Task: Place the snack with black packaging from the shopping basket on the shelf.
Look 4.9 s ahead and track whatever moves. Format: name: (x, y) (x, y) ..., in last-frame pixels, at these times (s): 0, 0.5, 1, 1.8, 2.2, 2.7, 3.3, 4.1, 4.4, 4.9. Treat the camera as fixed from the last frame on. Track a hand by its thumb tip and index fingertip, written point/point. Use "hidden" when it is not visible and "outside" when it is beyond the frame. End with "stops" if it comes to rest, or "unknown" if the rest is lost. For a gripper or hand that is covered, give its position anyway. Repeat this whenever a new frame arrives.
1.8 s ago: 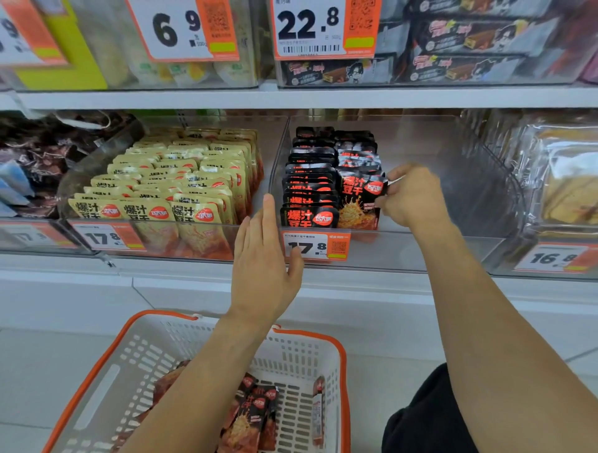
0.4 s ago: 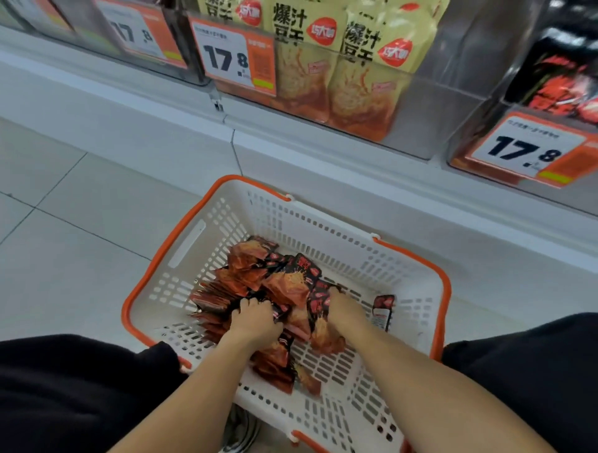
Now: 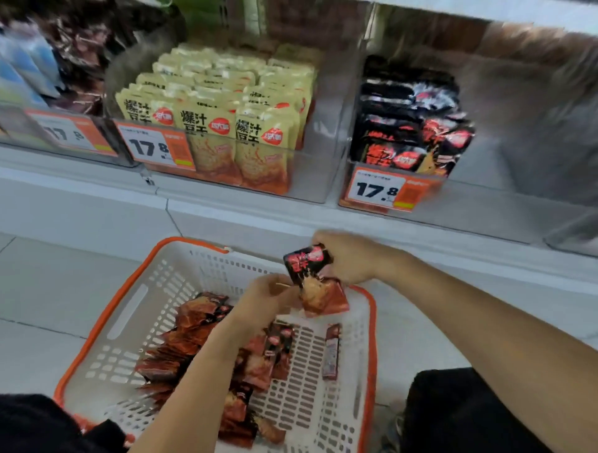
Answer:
black tofu snack packet: (316, 280) (522, 119) (457, 152) (454, 154) (454, 154) hidden hidden hidden hidden hidden
black tofu snack packet: hidden hidden hidden hidden hidden (261, 329) (283, 345) (354, 272) (489, 130) (460, 155)
left hand: (297, 290)/(295, 294) (380, 190)/(378, 153) (367, 211)/(361, 145) (346, 229)/(344, 199) (256, 358)/(244, 344) (235, 386)/(225, 360) (248, 387)/(254, 366) (332, 270)/(331, 266) (361, 197)/(358, 175) (388, 175)/(341, 116)
right hand: (321, 269)/(314, 250) (573, 110)/(594, 106) (480, 140)/(485, 132) (486, 112)/(488, 95) (279, 310)/(274, 303) (251, 329)/(288, 323) (289, 356)/(295, 349) (370, 258)/(374, 243) (527, 126)/(561, 109) (478, 145)/(488, 135)

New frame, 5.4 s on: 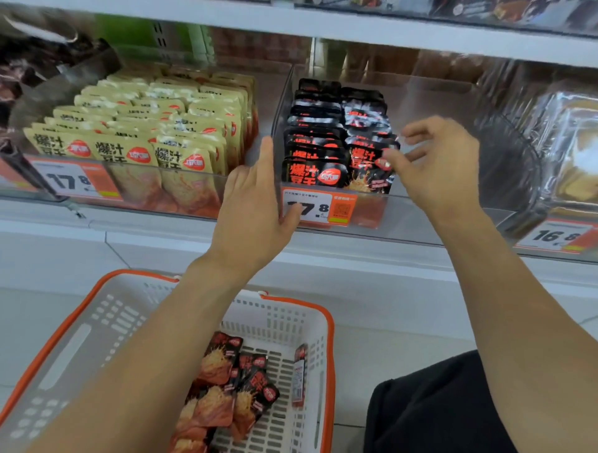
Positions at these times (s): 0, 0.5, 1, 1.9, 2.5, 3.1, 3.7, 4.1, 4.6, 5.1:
black tofu snack packet: (250, 403) (250, 403) (243, 403) (308, 249) (385, 159) (372, 176) (372, 185) stops
black tofu snack packet: hidden hidden hidden (257, 388) (257, 388) (257, 388) (257, 388) (254, 387) (254, 396) (249, 366)
left hand: (299, 202)/(263, 142) (251, 366)/(249, 364) (228, 414)/(221, 393) (292, 273)/(293, 270) (309, 199)/(264, 150) (298, 207)/(266, 150) (226, 424)/(215, 401) (218, 443)/(212, 406) (221, 441)/(213, 408) (239, 385)/(232, 365)
right hand: (386, 146)/(401, 134) (268, 341)/(265, 331) (255, 406)/(261, 384) (323, 229)/(324, 220) (408, 143)/(412, 131) (389, 143)/(393, 128) (256, 338)/(246, 332) (257, 383)/(256, 358) (257, 412)/(263, 392) (249, 362)/(252, 348)

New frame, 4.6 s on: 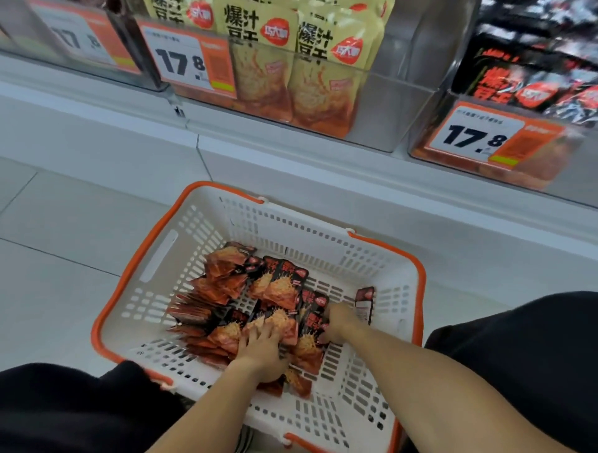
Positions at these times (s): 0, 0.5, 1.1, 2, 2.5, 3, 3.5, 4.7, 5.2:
black tofu snack packet: (314, 322) (322, 298) outside (544, 113) (560, 132) (560, 132) (560, 132) hidden hidden
black tofu snack packet: hidden hidden hidden hidden (292, 284) (282, 287) (299, 287) outside (590, 137)
left hand: (289, 354)/(280, 325) (321, 315)/(312, 294) (492, 140)/(472, 76) (482, 123)/(481, 53) (277, 304)/(266, 296) (261, 314)/(252, 300) (292, 293)/(283, 296) (460, 150)/(449, 62) (436, 152)/(440, 97)
right hand: (320, 337)/(326, 321) (334, 296)/(335, 283) outside outside (314, 285)/(316, 285) (282, 284)/(320, 271) (296, 288)/(304, 277) outside outside

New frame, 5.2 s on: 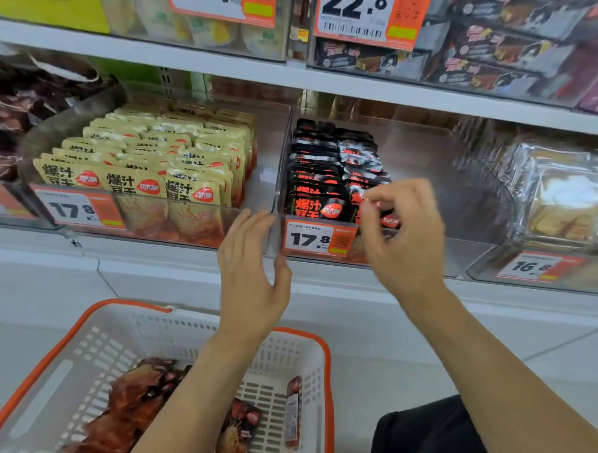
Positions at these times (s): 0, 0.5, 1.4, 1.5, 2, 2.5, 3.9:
black tofu snack packet: hidden hidden (156, 389) (166, 392) (221, 404) (251, 301) (370, 227)
left hand: (278, 253)/(269, 217) (119, 407)/(117, 396) (151, 449)/(125, 425) (170, 444)/(141, 428) (191, 420)/(181, 423) (235, 284)/(234, 277) (307, 215)/(284, 180)
right hand: (370, 202)/(368, 196) (202, 374)/(203, 365) (152, 418)/(167, 369) (166, 421)/(177, 371) (236, 399)/(227, 387) (259, 309)/(259, 292) (366, 208)/(365, 203)

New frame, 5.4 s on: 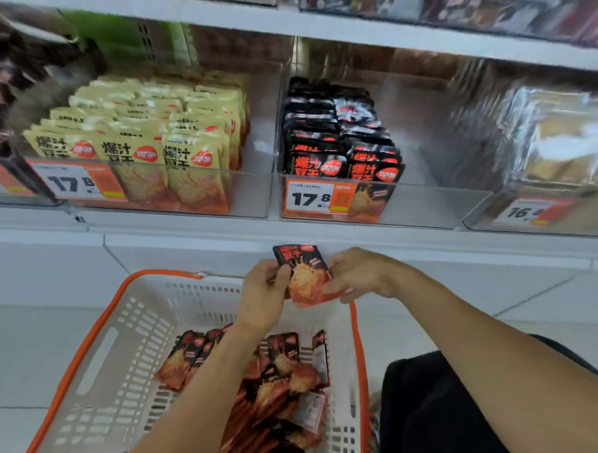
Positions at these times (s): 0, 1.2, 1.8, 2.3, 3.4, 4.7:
black tofu snack packet: (305, 275) (377, 182) (377, 182) (377, 182) (377, 182) hidden
black tofu snack packet: hidden hidden hidden (276, 389) (304, 256) (382, 175)
left hand: (283, 266)/(284, 274) (324, 214)/(320, 168) (298, 226)/(305, 214) (258, 406)/(255, 393) (301, 263)/(298, 264) (342, 201)/(339, 149)
right hand: (321, 292)/(318, 282) (392, 158)/(388, 145) (371, 186)/(368, 178) (289, 374)/(298, 377) (316, 272)/(320, 255) (386, 149)/(382, 148)

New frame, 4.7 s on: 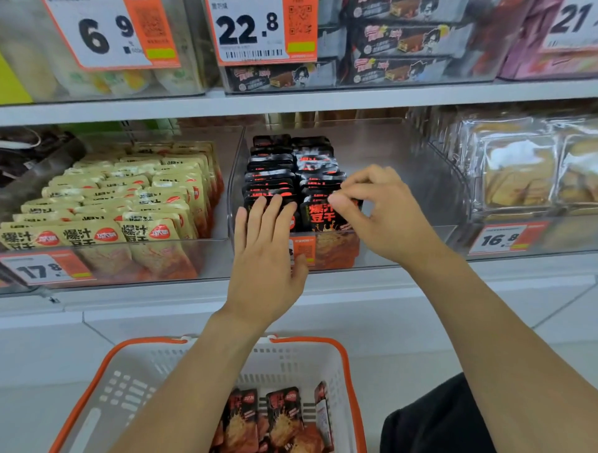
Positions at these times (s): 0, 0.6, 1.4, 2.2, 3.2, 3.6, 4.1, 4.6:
black tofu snack packet: hidden hidden hidden outside (298, 341) (354, 191) (351, 187) (332, 219)
left hand: (301, 255)/(290, 205) (299, 253)/(291, 206) (297, 251)/(292, 204) outside (279, 316)/(273, 330) (285, 243)/(281, 204) (297, 257)/(291, 207) (296, 258)/(291, 208)
right hand: (332, 200)/(331, 199) (327, 211)/(317, 183) (309, 195)/(332, 163) outside/(289, 442) (295, 328)/(293, 311) (370, 188)/(383, 172) (364, 182)/(371, 168) (335, 214)/(336, 193)

